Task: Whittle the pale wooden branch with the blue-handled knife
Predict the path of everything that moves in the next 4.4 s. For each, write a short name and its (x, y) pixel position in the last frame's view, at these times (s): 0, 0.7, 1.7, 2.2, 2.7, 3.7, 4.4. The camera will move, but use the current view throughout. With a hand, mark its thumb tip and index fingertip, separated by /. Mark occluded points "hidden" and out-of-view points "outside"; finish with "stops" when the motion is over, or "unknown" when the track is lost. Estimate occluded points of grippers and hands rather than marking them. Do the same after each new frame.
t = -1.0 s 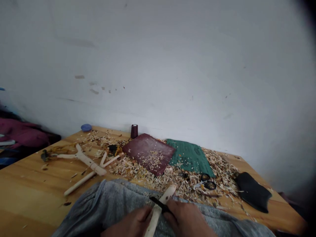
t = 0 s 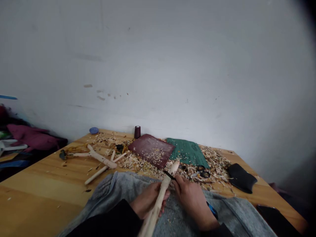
pale forked wooden branch: (163, 190) (152, 197) (157, 196) (160, 195) (163, 195) (165, 195) (165, 197)
blue-handled knife with black blade: (175, 180) (171, 188) (178, 184) (184, 179) (180, 183) (175, 188) (174, 190)
left hand: (171, 191)/(167, 194) (166, 185)/(166, 200) (171, 199)/(168, 204) unknown
right hand: (176, 182)/(175, 182) (171, 190)/(172, 191) (177, 185)/(178, 190) (182, 180)/(185, 185) (179, 185)/(180, 187) (175, 190)/(175, 192) (175, 192)/(175, 193)

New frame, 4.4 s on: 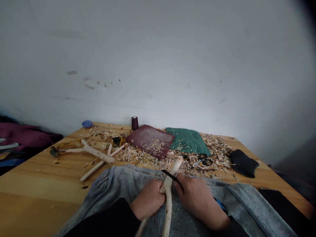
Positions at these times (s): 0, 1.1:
blue-handled knife with black blade: (177, 181) (183, 173)
right hand: (178, 182)/(177, 183) (182, 177)/(183, 179)

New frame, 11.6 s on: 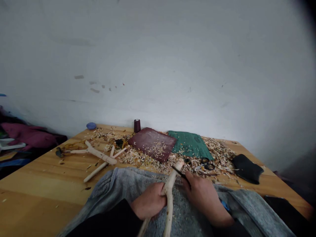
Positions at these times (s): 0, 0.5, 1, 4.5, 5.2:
blue-handled knife with black blade: (185, 177) (186, 176) (176, 187) stops
right hand: (185, 179)/(187, 182) (186, 178)/(187, 180) (177, 190)/(177, 192) (180, 188)/(180, 190) (179, 190)/(179, 192)

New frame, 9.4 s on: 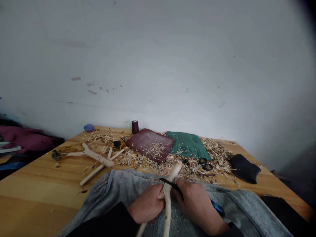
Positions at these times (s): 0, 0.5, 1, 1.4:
blue-handled knife with black blade: (175, 187) (176, 186) (180, 180) (176, 186)
right hand: (178, 189)/(178, 190) (179, 189)/(179, 190) (181, 183)/(182, 185) (178, 189)/(178, 190)

